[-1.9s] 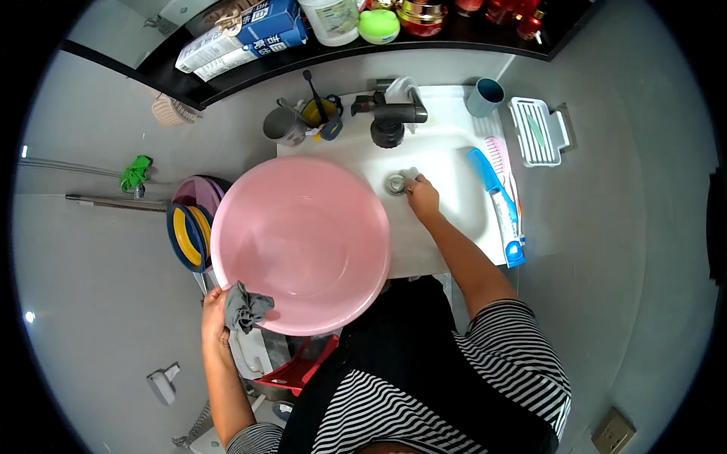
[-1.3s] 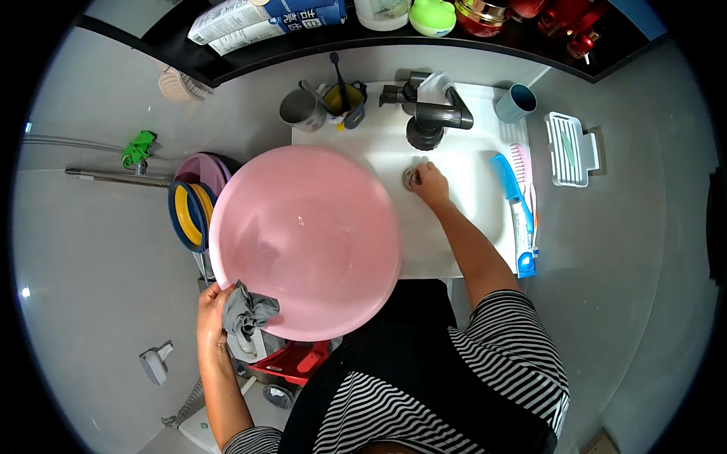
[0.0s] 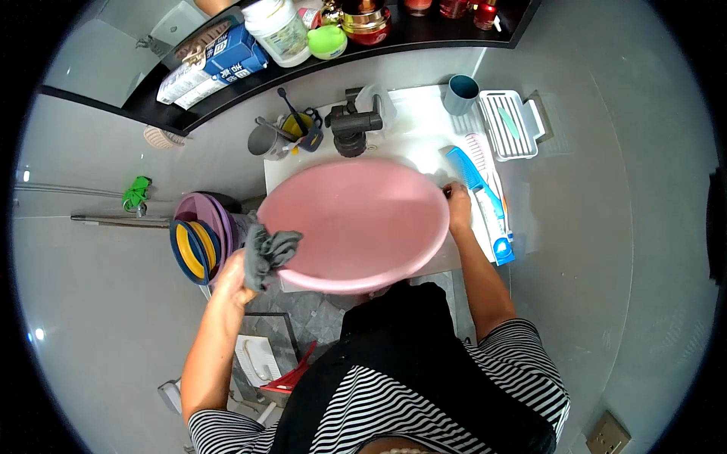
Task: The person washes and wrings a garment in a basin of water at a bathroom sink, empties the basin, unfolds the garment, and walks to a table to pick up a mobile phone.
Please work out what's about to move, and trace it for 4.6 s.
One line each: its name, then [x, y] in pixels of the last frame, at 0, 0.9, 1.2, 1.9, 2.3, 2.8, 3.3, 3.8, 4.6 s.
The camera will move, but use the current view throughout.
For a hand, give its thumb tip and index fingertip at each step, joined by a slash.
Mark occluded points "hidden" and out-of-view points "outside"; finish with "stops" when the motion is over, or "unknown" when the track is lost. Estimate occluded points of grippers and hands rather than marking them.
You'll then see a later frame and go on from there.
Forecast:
pink plastic basin: [353, 225] [367, 216] [344, 218] [258, 257] [246, 250] [261, 245] [270, 230] [260, 229] [244, 245]
gray garment: [268, 253] [284, 227] [257, 237] [190, 300] [196, 297] [220, 314] [234, 318] [236, 320] [227, 323]
metal drain stopper: [446, 192] [447, 198] [440, 200] [421, 203] [415, 206] [412, 204] [419, 203] [421, 194] [377, 191]
left hand: [259, 244]/[272, 248] [272, 213]/[282, 224] [248, 216]/[257, 230] [170, 276]/[181, 277] [171, 270]/[182, 276] [195, 282]/[194, 293] [209, 290]/[206, 287] [206, 295]/[203, 296] [199, 298]/[200, 305]
right hand: [443, 192]/[448, 189] [446, 200]/[455, 195] [441, 202]/[450, 196] [421, 201]/[430, 198] [415, 204]/[424, 201] [412, 203]/[421, 200] [418, 204]/[427, 199] [422, 192]/[428, 189] [378, 194]/[375, 182]

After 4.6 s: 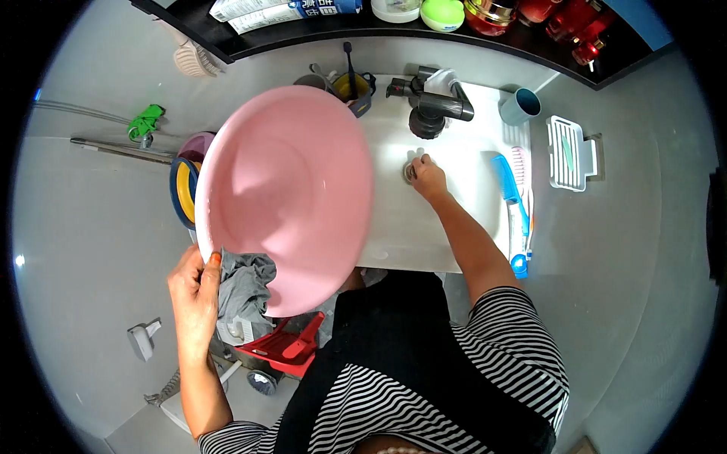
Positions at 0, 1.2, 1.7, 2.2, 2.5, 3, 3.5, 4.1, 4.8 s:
pink plastic basin: [284, 200] [319, 239] [315, 227] [244, 326] [206, 268] [167, 233] [170, 226] [178, 239] [178, 239]
gray garment: [244, 293] [257, 337] [312, 403] [226, 362] [197, 331] [187, 335] [187, 317] [175, 327] [203, 363]
metal drain stopper: [410, 171] [431, 179] stops
left hand: [213, 258]/[211, 265] [231, 312]/[234, 303] [275, 379]/[260, 366] [202, 352]/[211, 346] [191, 335]/[195, 329] [179, 339]/[183, 331] [178, 320]/[187, 314] [172, 335]/[178, 325] [207, 357]/[212, 349]
right hand: [415, 175]/[416, 163] [398, 245]/[398, 252] [359, 241]/[355, 239] [333, 310]/[336, 281] [245, 271]/[250, 255] [172, 228]/[177, 222] [177, 221]/[179, 218] [188, 296]/[173, 288] [187, 372]/[188, 367]

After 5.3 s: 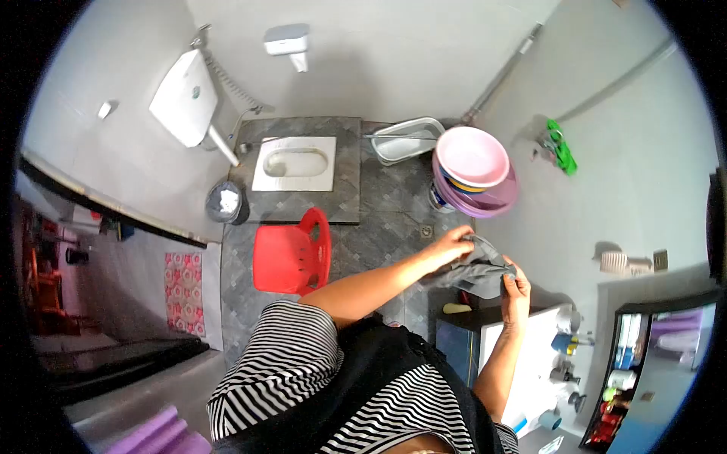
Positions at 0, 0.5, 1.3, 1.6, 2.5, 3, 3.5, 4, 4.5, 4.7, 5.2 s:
gray garment: [479, 269] [503, 256] [531, 264] [540, 260] [613, 249] [561, 263] [536, 254] [521, 242] [530, 235] [524, 235] [526, 244]
left hand: [471, 243]/[473, 230] [513, 233]/[517, 230] [532, 237]/[532, 232] [538, 233]/[536, 219] [597, 253]/[604, 246] [518, 194]/[510, 210] [519, 182]/[517, 180] [509, 164]/[507, 161] [508, 175]/[506, 162] [505, 178]/[502, 167] [488, 186]/[497, 188]
right hand: [504, 268]/[502, 256] [510, 263]/[513, 257] [553, 264]/[550, 262] [569, 244]/[564, 242] [602, 260]/[602, 257] [585, 251]/[579, 234] [575, 265]/[571, 249] [557, 275]/[549, 267] [569, 270]/[568, 276] [565, 270]/[561, 273] [570, 284]/[576, 276]

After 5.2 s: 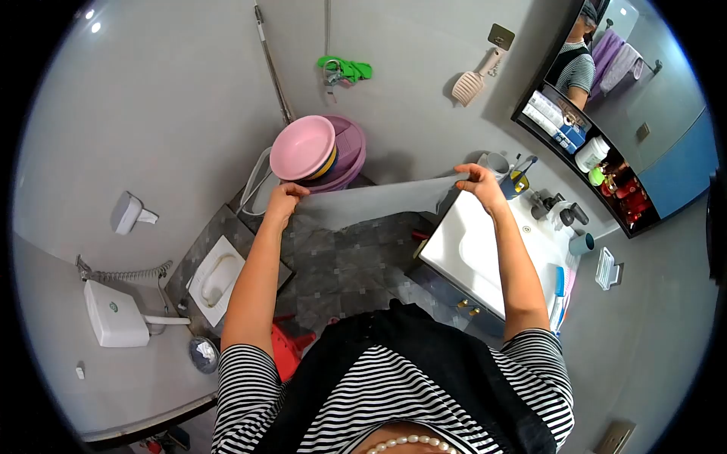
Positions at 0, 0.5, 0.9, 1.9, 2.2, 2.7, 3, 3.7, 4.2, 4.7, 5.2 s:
gray garment: [375, 203] [397, 196] [414, 187] [380, 231] [370, 233] [377, 235] [387, 241] [401, 217] [401, 188] [421, 229] [395, 301]
left hand: [298, 201]/[306, 192] [331, 201]/[326, 191] [323, 178]/[324, 176] [314, 212]/[316, 215] [337, 218]/[339, 220] [357, 222]/[366, 222] [360, 245]/[365, 225] [374, 216]/[373, 211] [386, 202]/[382, 197] [390, 279]/[390, 267] [294, 389]/[293, 384]
right hand: [458, 183]/[458, 169] [481, 170]/[485, 166] [495, 167]/[497, 168] [440, 201]/[438, 201] [401, 202]/[398, 204] [379, 224]/[377, 218] [395, 227]/[390, 223] [427, 218]/[423, 212] [427, 180]/[422, 174] [450, 220]/[443, 205] [381, 310]/[384, 287]

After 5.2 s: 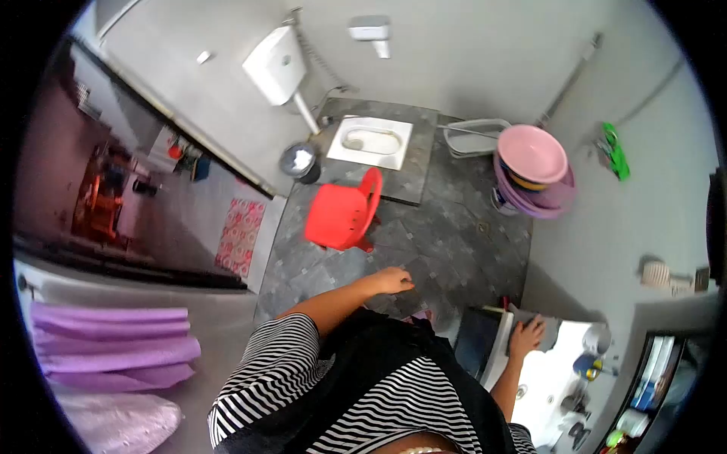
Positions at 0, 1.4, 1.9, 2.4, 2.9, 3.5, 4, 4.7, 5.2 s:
black-framed glass door: hidden [93, 298] [93, 298] [93, 298] [93, 298] [94, 292] [95, 293] [92, 286] [101, 281]
left hand: [414, 289]/[411, 283] [172, 236]/[175, 244] [137, 227]/[138, 228] [103, 213]/[104, 215] [92, 220]/[92, 223] [96, 244]/[97, 248] [90, 257]/[92, 262] [83, 261]/[85, 265] [80, 253]/[81, 256]
right hand: [522, 323]/[540, 315] [213, 186]/[217, 184] [132, 193]/[136, 193] [124, 177]/[127, 175] [105, 174]/[108, 173] [104, 190]/[106, 189] [91, 206]/[93, 206] [78, 224]/[80, 224] [79, 223]/[80, 222]

